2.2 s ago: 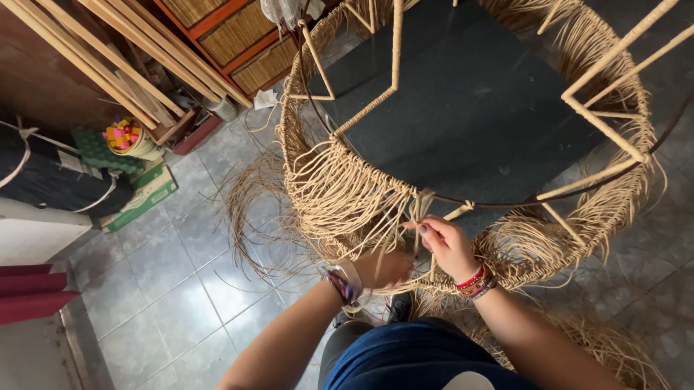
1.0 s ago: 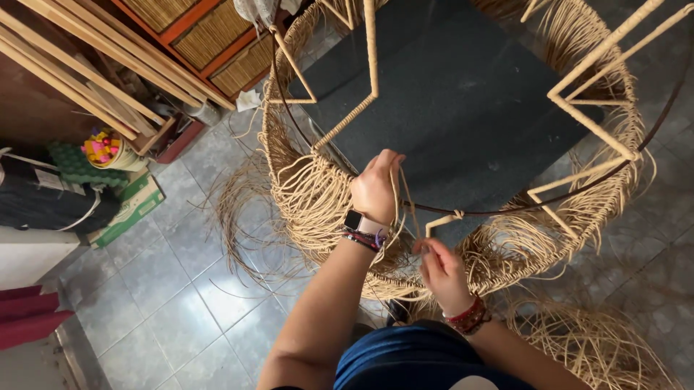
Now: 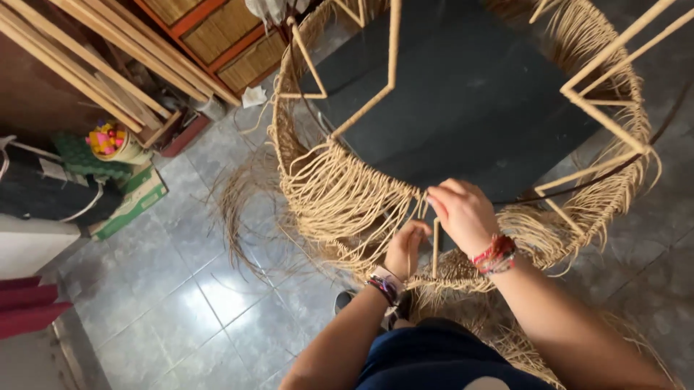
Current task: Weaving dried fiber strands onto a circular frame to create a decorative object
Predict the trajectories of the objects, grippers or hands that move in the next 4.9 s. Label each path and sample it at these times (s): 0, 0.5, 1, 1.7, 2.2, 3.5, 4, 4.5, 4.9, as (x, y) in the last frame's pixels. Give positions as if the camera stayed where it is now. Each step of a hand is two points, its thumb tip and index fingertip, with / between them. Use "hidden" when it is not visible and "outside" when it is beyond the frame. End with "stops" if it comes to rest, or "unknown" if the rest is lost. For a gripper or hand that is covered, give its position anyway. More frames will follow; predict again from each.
dried fiber strand: (418, 220) (352, 237) (399, 246) hidden hidden hidden hidden hidden hidden
left hand: (419, 229)/(429, 233) (294, 268)/(291, 264) (369, 308)/(374, 295) outside outside outside outside outside outside
right hand: (429, 199)/(425, 193) (422, 201)/(418, 189) (409, 334)/(410, 307) outside outside outside outside outside outside

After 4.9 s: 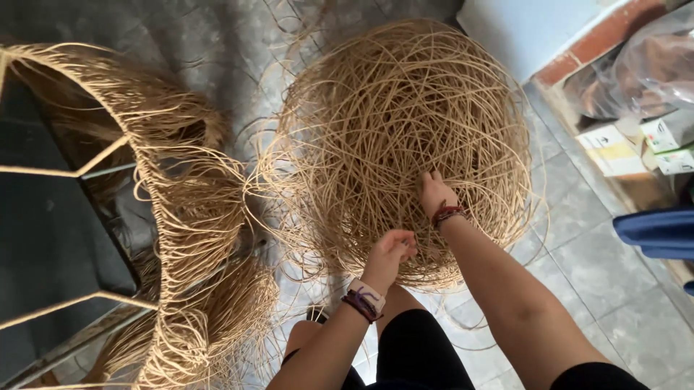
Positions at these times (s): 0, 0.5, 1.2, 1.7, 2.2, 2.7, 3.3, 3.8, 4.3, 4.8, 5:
dried fiber strand: hidden hidden (498, 351) (448, 348) (396, 263) (347, 207) (251, 55) (325, 189) (264, 82) (265, 94) (272, 89)
tangled pile of dried fibers: (403, 152) (403, 152) (403, 152) (403, 152) (403, 152) (403, 152) (403, 152) (403, 152) (403, 152) (403, 152) (431, 150)
left hand: (404, 247)/(412, 235) (415, 245)/(453, 261) (514, 373)/outside (417, 329)/(439, 343) (375, 303)/(396, 300) (295, 132)/(304, 128) (262, 173)/(268, 190) (282, 94)/(311, 121) (273, 115)/(286, 121) (258, 45)/(276, 48) (262, 25)/(266, 25)
right hand: (419, 190)/(423, 183) (428, 259)/(435, 260) (472, 312)/(449, 305) (502, 358)/(472, 351) (403, 260)/(393, 270) (391, 255)/(386, 271) (276, 49)/(248, 66) (333, 204)/(318, 222) (271, 49)/(258, 64) (251, 91)/(242, 99) (268, 116)/(256, 125)

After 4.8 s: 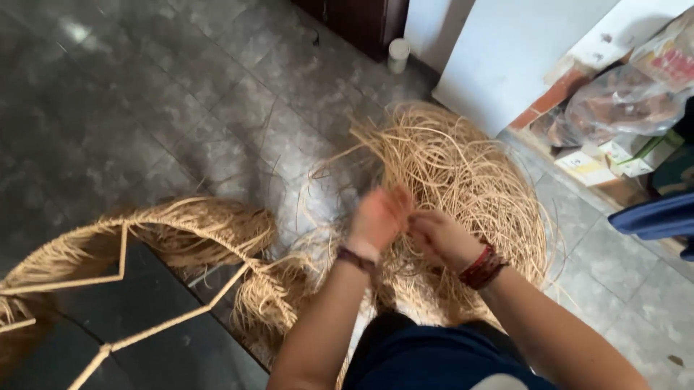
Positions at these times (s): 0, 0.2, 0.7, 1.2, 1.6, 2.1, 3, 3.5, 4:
dried fiber strand: (410, 214) (416, 211) (410, 196) (440, 198) (502, 250) (463, 242) (461, 209) (477, 199) (477, 224)
tangled pile of dried fibers: (458, 206) (460, 199) (459, 189) (451, 187) (458, 195) stops
left hand: (383, 181)/(396, 180) (382, 167)/(387, 167) (410, 222)/(422, 231) (411, 200)/(416, 200) (429, 156)/(434, 159) (422, 189)/(425, 183) (433, 145)/(428, 146) (406, 164)/(424, 133) (386, 176)/(374, 172)
right hand: (414, 219)/(410, 225) (436, 233)/(428, 240) (407, 191)/(400, 198) (443, 218)/(428, 224) (505, 258)/(492, 264) (464, 246)/(453, 254) (460, 213)/(451, 225) (485, 202)/(477, 212) (480, 224)/(472, 236)

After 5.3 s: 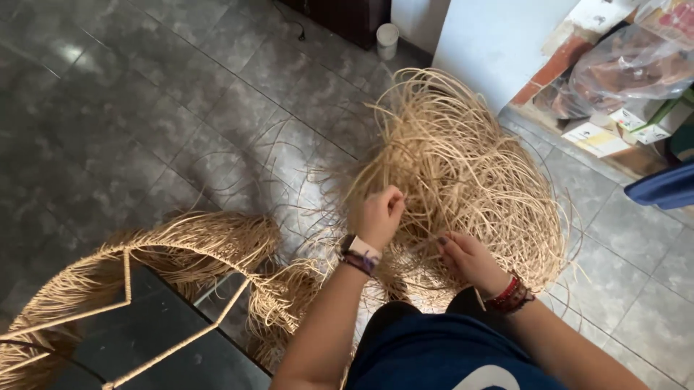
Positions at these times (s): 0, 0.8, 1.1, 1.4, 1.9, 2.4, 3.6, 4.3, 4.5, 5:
dried fiber strand: (436, 238) (469, 260) (460, 248) (469, 267) (474, 245) (467, 267) (473, 220) (496, 282) (554, 314) outside
tangled pile of dried fibers: (461, 190) (448, 193) (448, 188) (446, 190) (453, 190) (451, 192) (435, 207) stops
left hand: (402, 204)/(401, 199) (449, 241)/(461, 253) (460, 268)/(463, 267) (432, 227)/(448, 234) (439, 244)/(454, 250) (442, 227)/(455, 241) (475, 275)/(483, 290) (493, 263)/(508, 255) (571, 334)/(590, 311) outside
right hand: (442, 241)/(438, 257) (467, 252)/(456, 268) (464, 251)/(458, 269) (478, 254)/(466, 273) (482, 241)/(475, 252) (472, 265)/(463, 282) (471, 220)/(453, 233) (539, 328)/(526, 349) (561, 351)/(582, 385) outside

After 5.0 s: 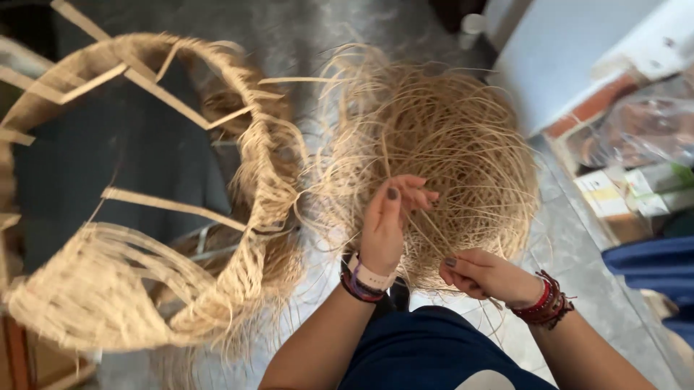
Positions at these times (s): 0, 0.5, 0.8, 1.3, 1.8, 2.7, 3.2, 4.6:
dried fiber strand: (425, 222) (360, 275) (310, 302) (289, 377) outside outside (155, 348) (127, 237)
left hand: (390, 187)/(423, 180) (330, 259)/(359, 251) (253, 304)/(274, 309) outside/(275, 373) outside outside (168, 362)/(139, 358) (102, 284)/(108, 275)
right hand: (443, 261)/(447, 286) (371, 293)/(381, 318) (349, 311)/(342, 308) (307, 387)/(304, 372) outside outside (179, 342)/(170, 340) (152, 190)/(143, 203)

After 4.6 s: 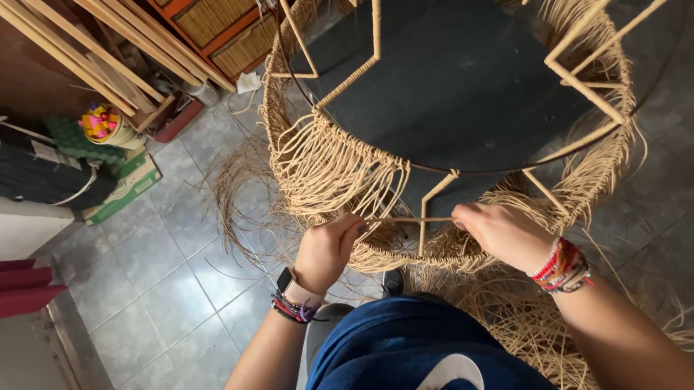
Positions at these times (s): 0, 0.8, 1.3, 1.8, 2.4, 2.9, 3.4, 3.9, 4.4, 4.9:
dried fiber strand: (410, 220) (415, 136) (423, 197) (430, 187) (418, 202) (410, 204) (413, 206) (410, 210) (405, 205) (406, 198)
left hand: (360, 227)/(368, 224) (415, 199)/(417, 167) (417, 231)/(420, 231) (431, 177)/(421, 167) (400, 248)/(405, 253) (420, 213)/(424, 225) (415, 238)/(414, 240) (413, 258)/(408, 259) (418, 246)/(418, 251) (404, 269)/(399, 276)
right hand: (469, 222)/(448, 209) (429, 146)/(424, 139) (426, 215)/(410, 204) (442, 201)/(438, 194) (426, 208)/(422, 207) (413, 199)/(412, 204) (411, 197)/(408, 200) stops

